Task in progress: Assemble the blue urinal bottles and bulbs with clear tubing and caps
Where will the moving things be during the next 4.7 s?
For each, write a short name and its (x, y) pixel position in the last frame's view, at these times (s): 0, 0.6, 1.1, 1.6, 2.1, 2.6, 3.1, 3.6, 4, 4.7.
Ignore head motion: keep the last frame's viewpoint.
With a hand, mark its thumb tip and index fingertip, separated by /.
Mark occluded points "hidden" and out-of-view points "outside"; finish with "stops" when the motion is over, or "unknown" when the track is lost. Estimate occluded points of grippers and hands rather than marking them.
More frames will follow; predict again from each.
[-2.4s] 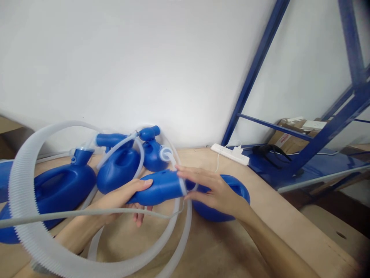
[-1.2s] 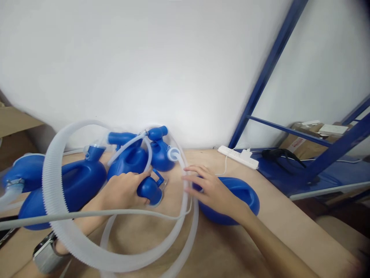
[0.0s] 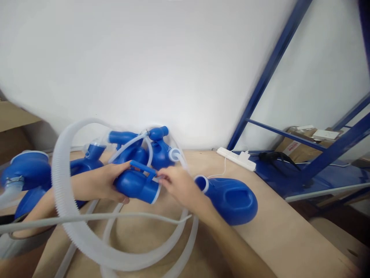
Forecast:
small blue urinal bulb with handle: (138, 185) (174, 172) (168, 163) (163, 158) (164, 159) (161, 159) (160, 161) (161, 162) (162, 163) (166, 167)
clear plastic cap: (157, 192) (202, 158) (195, 162) (191, 158) (192, 160) (190, 159) (190, 160) (188, 161) (189, 162) (193, 165)
left hand: (134, 189)/(138, 173) (170, 185)/(172, 154) (168, 176)/(162, 149) (165, 170)/(159, 143) (163, 173)/(159, 145) (163, 170)/(156, 144) (160, 170)/(154, 150) (163, 170)/(158, 155) (162, 174)/(157, 154) (164, 179)/(165, 155)
right hand: (160, 179)/(154, 180) (210, 146)/(211, 155) (194, 150)/(186, 141) (189, 161)/(183, 142) (191, 167)/(183, 146) (188, 173)/(184, 142) (187, 173)/(182, 145) (186, 172)/(181, 143) (186, 170)/(179, 148) (190, 167)/(177, 155)

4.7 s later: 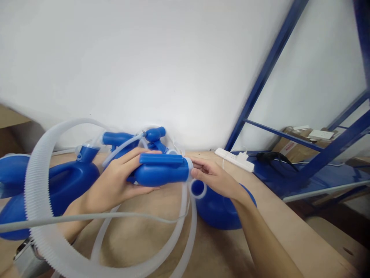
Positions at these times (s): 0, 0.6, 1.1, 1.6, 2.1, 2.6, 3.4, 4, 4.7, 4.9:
small blue urinal bulb with handle: (162, 171) (157, 170) (157, 168) (157, 171) (159, 170) (160, 171) (160, 173) (157, 175) (164, 184) (165, 184)
clear plastic cap: (190, 168) (187, 167) (187, 167) (185, 170) (188, 170) (189, 169) (192, 167) (186, 169) (191, 185) (191, 185)
left hand: (159, 183)/(161, 157) (158, 184)/(154, 153) (159, 179)/(152, 156) (156, 175)/(150, 182) (159, 178)/(155, 170) unknown
right hand: (187, 170)/(174, 157) (184, 179)/(178, 151) (183, 187)/(182, 152) (180, 191)/(180, 154) (183, 190)/(184, 153) (185, 191)/(185, 153) (188, 185)/(183, 151) (184, 175)/(181, 139) (189, 158)/(180, 149) (185, 163)/(180, 154)

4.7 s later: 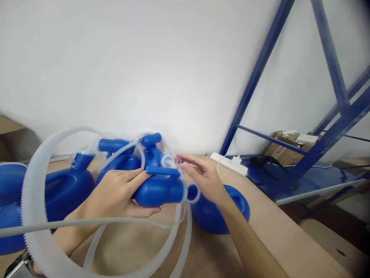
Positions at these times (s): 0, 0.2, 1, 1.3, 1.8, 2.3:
right hand: (181, 164)/(173, 155) (178, 169)/(173, 160) (175, 177)/(178, 171) (173, 177)/(177, 172) (178, 174)/(180, 173) (177, 171)/(177, 168)

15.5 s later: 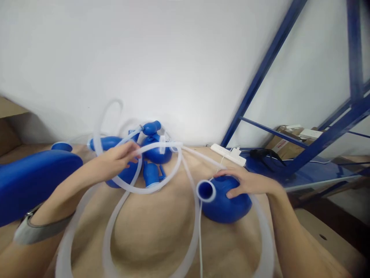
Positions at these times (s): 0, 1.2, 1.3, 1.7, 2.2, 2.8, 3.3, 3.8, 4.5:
large blue urinal bottle: (225, 199) (211, 190) (211, 190) (211, 191) (213, 194) stops
clear corrugated hose: hidden (70, 175) (66, 174) (63, 176) (61, 184) (61, 189) (62, 185) (63, 186) (64, 190)
right hand: (225, 196)/(213, 176) (224, 184)/(220, 179) (226, 184)/(220, 176) (230, 190)/(218, 173) (220, 183)/(215, 172) stops

